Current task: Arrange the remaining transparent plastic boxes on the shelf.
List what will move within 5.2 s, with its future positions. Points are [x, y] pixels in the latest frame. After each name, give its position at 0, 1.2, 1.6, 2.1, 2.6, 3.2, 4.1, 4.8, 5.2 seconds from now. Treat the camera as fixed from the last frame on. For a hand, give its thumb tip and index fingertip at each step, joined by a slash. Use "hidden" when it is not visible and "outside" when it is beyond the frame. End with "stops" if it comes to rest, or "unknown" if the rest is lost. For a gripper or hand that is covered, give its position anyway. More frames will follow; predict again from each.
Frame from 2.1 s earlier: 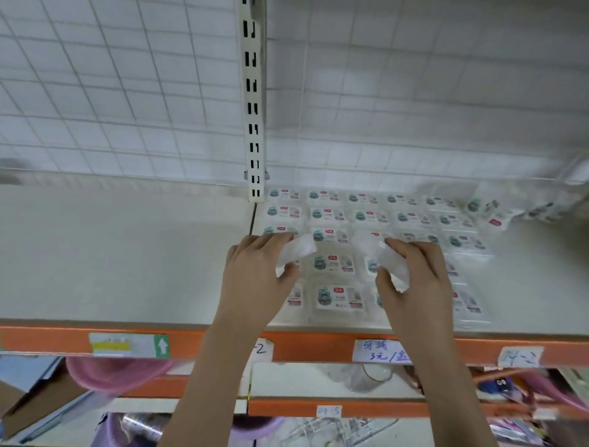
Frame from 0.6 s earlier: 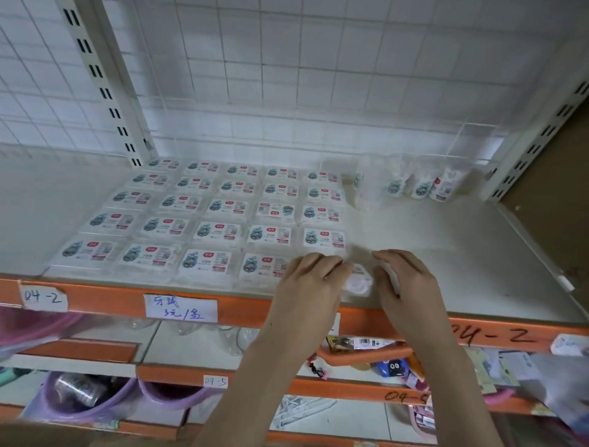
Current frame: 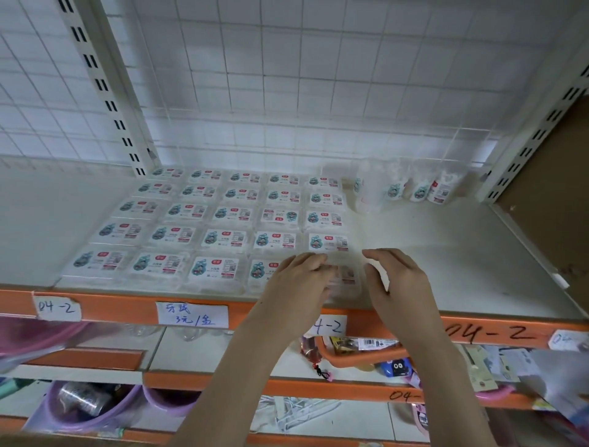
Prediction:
clear round labelled container: hidden outside outside outside outside outside outside [80, 213] [47, 191]
clear flat labelled box: hidden outside outside outside outside outside outside [167, 256] [165, 184]
left hand: [329, 278]/[338, 257] outside outside outside outside outside outside [89, 236]/[63, 190] [64, 212]/[36, 163]
right hand: [370, 270]/[361, 254] outside outside outside outside outside outside [165, 273]/[164, 243] [159, 191]/[157, 171]

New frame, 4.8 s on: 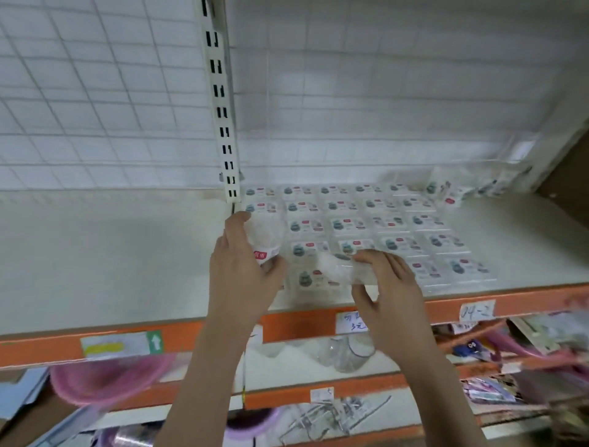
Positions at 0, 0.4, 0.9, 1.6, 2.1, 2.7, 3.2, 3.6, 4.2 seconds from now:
clear round labelled container: [264, 238] [221, 223] [220, 210] [318, 204] [480, 219] [454, 205] [453, 199] [456, 194] [456, 194]
clear flat labelled box: [345, 268] [298, 202] [259, 187] stops
left hand: [276, 258]/[251, 217] [238, 239]/[212, 193] [233, 216]/[212, 174] [347, 204]/[328, 175] [524, 219]/[515, 193] [495, 200]/[480, 172] [491, 197]/[481, 164] [439, 230]/[420, 206] outside
right hand: [359, 283]/[354, 255] [302, 209]/[295, 191] [265, 197]/[262, 181] [366, 184]/[361, 169] [522, 227]/[513, 220] [528, 230]/[521, 230] [529, 229]/[516, 220] [475, 234]/[464, 217] [62, 441]/[55, 416]

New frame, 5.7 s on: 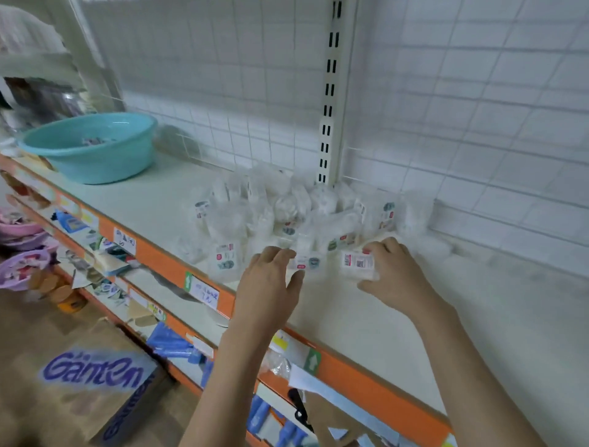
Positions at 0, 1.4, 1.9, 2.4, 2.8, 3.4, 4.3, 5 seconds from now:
clear round labelled container: [360, 264] outside hidden hidden hidden hidden hidden hidden
left hand: [299, 266]/[292, 248] outside outside unknown
right hand: [357, 282]/[362, 247] outside unknown

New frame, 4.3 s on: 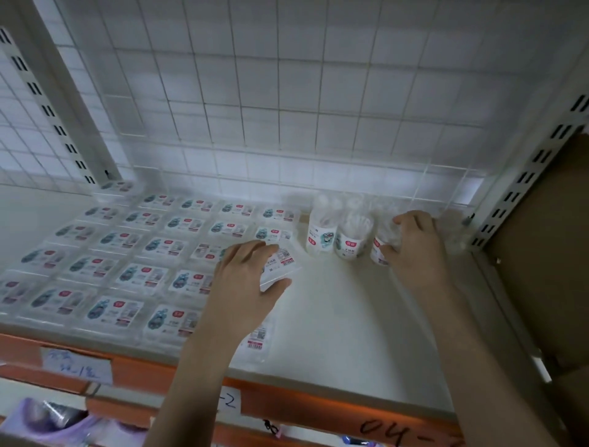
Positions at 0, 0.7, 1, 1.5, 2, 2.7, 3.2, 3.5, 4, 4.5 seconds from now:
clear round labelled container: [352, 237] [321, 219] [314, 220] [320, 237] [309, 234] [290, 228] [290, 228] [290, 228] [290, 228] hidden
clear flat labelled box: [279, 262] [229, 243] [221, 241] [214, 248] [191, 239] [163, 195] [156, 190] stops
clear round labelled container: [387, 243] hidden hidden hidden hidden [308, 231] [308, 231] [308, 231] [308, 231] hidden
left hand: [287, 281]/[274, 253] [231, 257]/[226, 229] [219, 254]/[220, 225] [211, 260]/[215, 231] [189, 252]/[190, 223] [156, 205]/[171, 184] [145, 199]/[154, 179] [132, 207]/[126, 180] [124, 210]/[124, 182] [6, 221]/[19, 196]
right hand: [385, 247]/[395, 225] [329, 231]/[323, 230] [302, 234]/[319, 215] [309, 247]/[335, 226] [301, 237]/[320, 209] [185, 235]/[199, 228] [176, 237]/[190, 226] [155, 235]/[170, 222] [145, 212]/[153, 190] [38, 222]/[55, 202]

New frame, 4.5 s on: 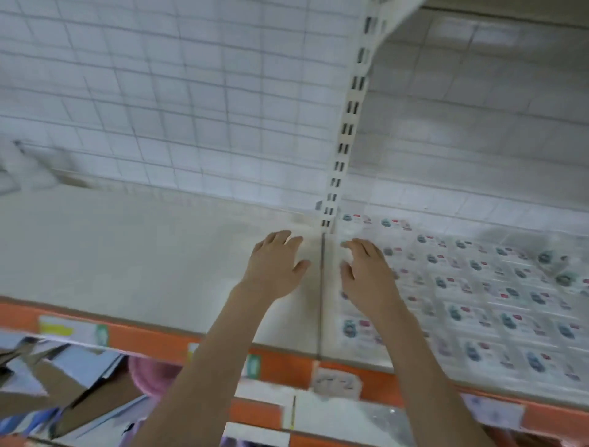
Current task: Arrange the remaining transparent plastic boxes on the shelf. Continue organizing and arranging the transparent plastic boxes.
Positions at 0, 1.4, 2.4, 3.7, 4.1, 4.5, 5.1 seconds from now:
clear flat labelled box: hidden outside outside [92, 229] [184, 230] [357, 264] [390, 256]
clear flat labelled box: hidden outside outside [110, 254] [246, 251] [432, 276] [471, 244]
left hand: [308, 255]/[301, 229] outside outside [97, 237]/[96, 210] [187, 238]/[198, 200] [368, 292]/[350, 224] [387, 266]/[380, 230]
right hand: [344, 258]/[345, 237] outside outside [177, 275]/[146, 247] [270, 271]/[271, 248] [430, 292]/[432, 266] [460, 265]/[454, 241]

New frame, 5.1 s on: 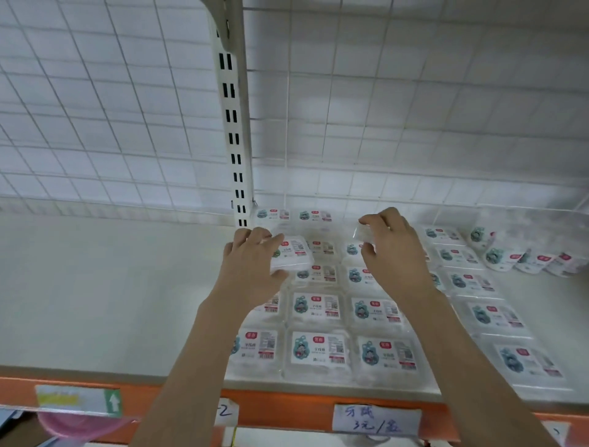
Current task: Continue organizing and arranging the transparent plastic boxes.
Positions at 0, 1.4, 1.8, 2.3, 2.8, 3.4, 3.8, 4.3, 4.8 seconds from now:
clear flat labelled box: [289, 253] [268, 236] stops
clear flat labelled box: [369, 231] [359, 218] stops
left hand: [289, 263]/[283, 224] [293, 256]/[283, 225] [160, 278]/[160, 245] outside outside outside outside outside outside
right hand: [374, 254]/[365, 229] [331, 236]/[332, 210] [210, 277]/[220, 253] outside outside outside outside outside outside

